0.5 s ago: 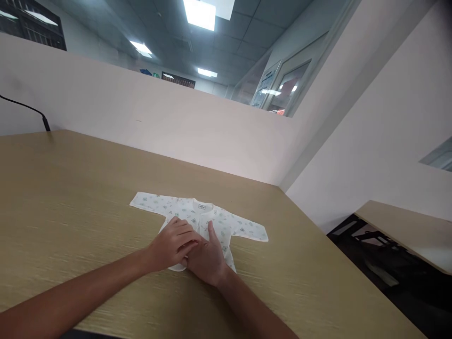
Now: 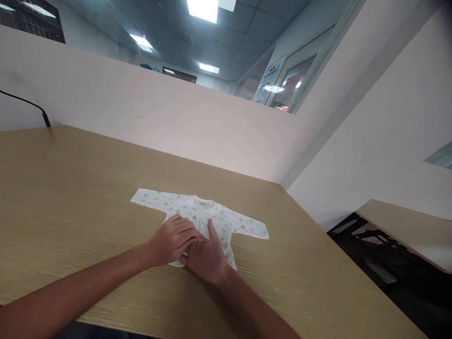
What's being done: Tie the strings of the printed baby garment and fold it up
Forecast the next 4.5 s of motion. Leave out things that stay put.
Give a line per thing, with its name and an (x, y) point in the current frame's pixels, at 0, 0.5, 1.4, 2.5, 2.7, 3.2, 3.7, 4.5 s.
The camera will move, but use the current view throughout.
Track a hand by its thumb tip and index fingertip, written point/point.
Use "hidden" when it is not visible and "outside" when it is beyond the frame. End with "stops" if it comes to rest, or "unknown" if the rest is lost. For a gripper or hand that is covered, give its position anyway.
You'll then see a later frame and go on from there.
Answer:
white printed baby garment: (202, 229) (202, 229) (202, 229) (194, 250) (194, 248) (190, 251) stops
left hand: (195, 237)/(196, 242) (191, 228)/(182, 238) (167, 202)/(167, 202) (197, 219)/(200, 218) (193, 223)/(195, 225) (196, 226)/(197, 226) stops
right hand: (208, 218)/(186, 225) (205, 220)/(197, 222) (232, 220)/(231, 226) (206, 225)/(199, 222) (205, 227)/(201, 226) (203, 224)/(200, 227) (202, 225)/(199, 221) (202, 227)/(200, 221)

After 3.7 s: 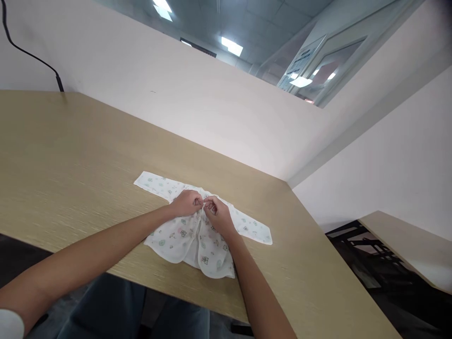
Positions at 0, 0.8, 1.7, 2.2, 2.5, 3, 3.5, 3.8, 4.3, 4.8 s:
right hand: (207, 207)/(204, 202) (207, 208)/(205, 202) (207, 208)/(206, 209) (208, 205)/(207, 205) (208, 208)/(203, 205) (211, 213)/(208, 213) (204, 217)/(205, 219) (208, 217)/(206, 219) stops

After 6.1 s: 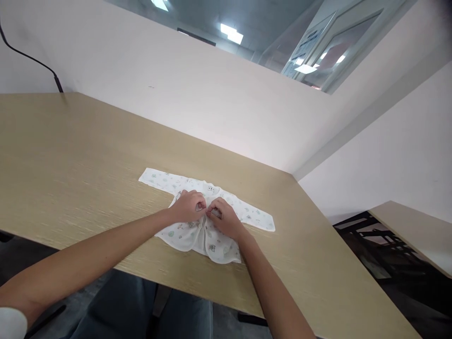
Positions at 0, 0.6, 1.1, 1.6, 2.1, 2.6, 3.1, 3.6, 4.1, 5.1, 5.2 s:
left hand: (205, 209)/(202, 210) (203, 209)/(203, 210) (201, 209)/(200, 210) (201, 209)/(200, 210) (202, 206)/(202, 206) (200, 209)/(205, 211) (202, 206)/(206, 199) (200, 203)/(202, 198) (197, 216)/(198, 217) stops
right hand: (210, 212)/(210, 213) (211, 212)/(209, 213) (211, 212)/(209, 213) (209, 209)/(210, 212) (216, 204)/(213, 206) (213, 211)/(209, 215) (210, 219)/(211, 222) (211, 216)/(211, 221) (210, 219)/(209, 222) (206, 220)/(205, 222) (206, 220)/(205, 221)

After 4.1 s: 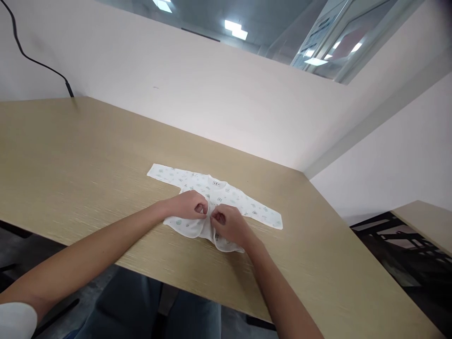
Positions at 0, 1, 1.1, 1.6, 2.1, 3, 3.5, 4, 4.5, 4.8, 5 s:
white printed baby garment: (210, 210) (210, 209) (209, 210) (210, 210) (210, 210) (211, 211) (210, 210) (212, 208) (205, 205) (203, 205) (212, 189)
left hand: (203, 214)/(204, 216) (202, 216)/(204, 217) (202, 216)/(204, 217) (205, 217)/(205, 218) (202, 217)/(202, 216) (201, 218)/(201, 216) (204, 223)/(201, 216) (214, 219)/(199, 213) (169, 170)/(169, 167) (160, 166)/(159, 166) (165, 146)/(163, 150)
right hand: (216, 218)/(216, 221) (212, 218)/(212, 221) (212, 219)/(212, 220) (214, 220)/(214, 221) (213, 219)/(213, 221) (215, 210)/(215, 214) (222, 209)/(222, 214) (222, 207)/(221, 212) (265, 207)/(263, 204) (268, 204)/(266, 205) (284, 191)/(283, 192)

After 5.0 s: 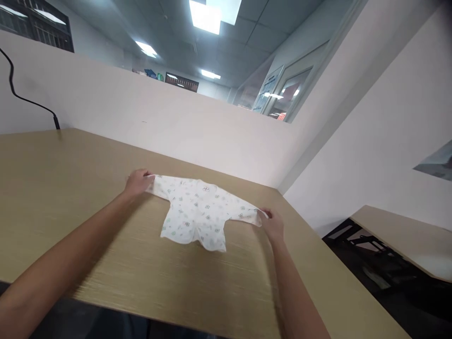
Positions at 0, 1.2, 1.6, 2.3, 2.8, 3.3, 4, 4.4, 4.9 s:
white printed baby garment: (198, 213) (199, 225) (199, 225) (200, 225) (197, 226) (198, 228) (198, 239) (198, 240) (199, 244)
left hand: (154, 176)/(151, 179) (145, 209)/(142, 206) (155, 200)/(154, 195) (182, 206)/(183, 206) (185, 211)/(185, 208) (184, 208)/(184, 209) (181, 211)/(185, 209) (183, 208)/(183, 201) (181, 210)/(186, 200)
right hand: (259, 210)/(259, 210) (258, 239)/(258, 235) (258, 240)/(259, 240) (257, 238)/(258, 234) (200, 226)/(199, 219) (195, 242)/(194, 238) (220, 217)/(223, 208) (223, 218)/(223, 210) (223, 215)/(224, 206)

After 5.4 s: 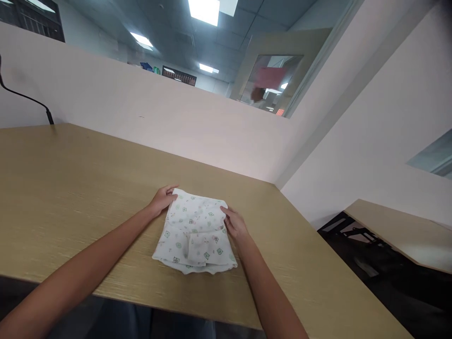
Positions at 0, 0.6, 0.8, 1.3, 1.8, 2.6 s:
white printed baby garment: (196, 232) (199, 236) (198, 255) (197, 255) (205, 201) (198, 224)
left hand: (180, 198)/(179, 187) (180, 203)/(181, 202) (174, 225)/(178, 233) (172, 243)/(172, 229) (175, 200)/(180, 201) (188, 221)/(185, 216)
right hand: (220, 209)/(220, 204) (236, 216)/(233, 205) (253, 224)/(236, 225) (218, 239)/(215, 236) (229, 211)/(224, 210) (212, 225)/(211, 229)

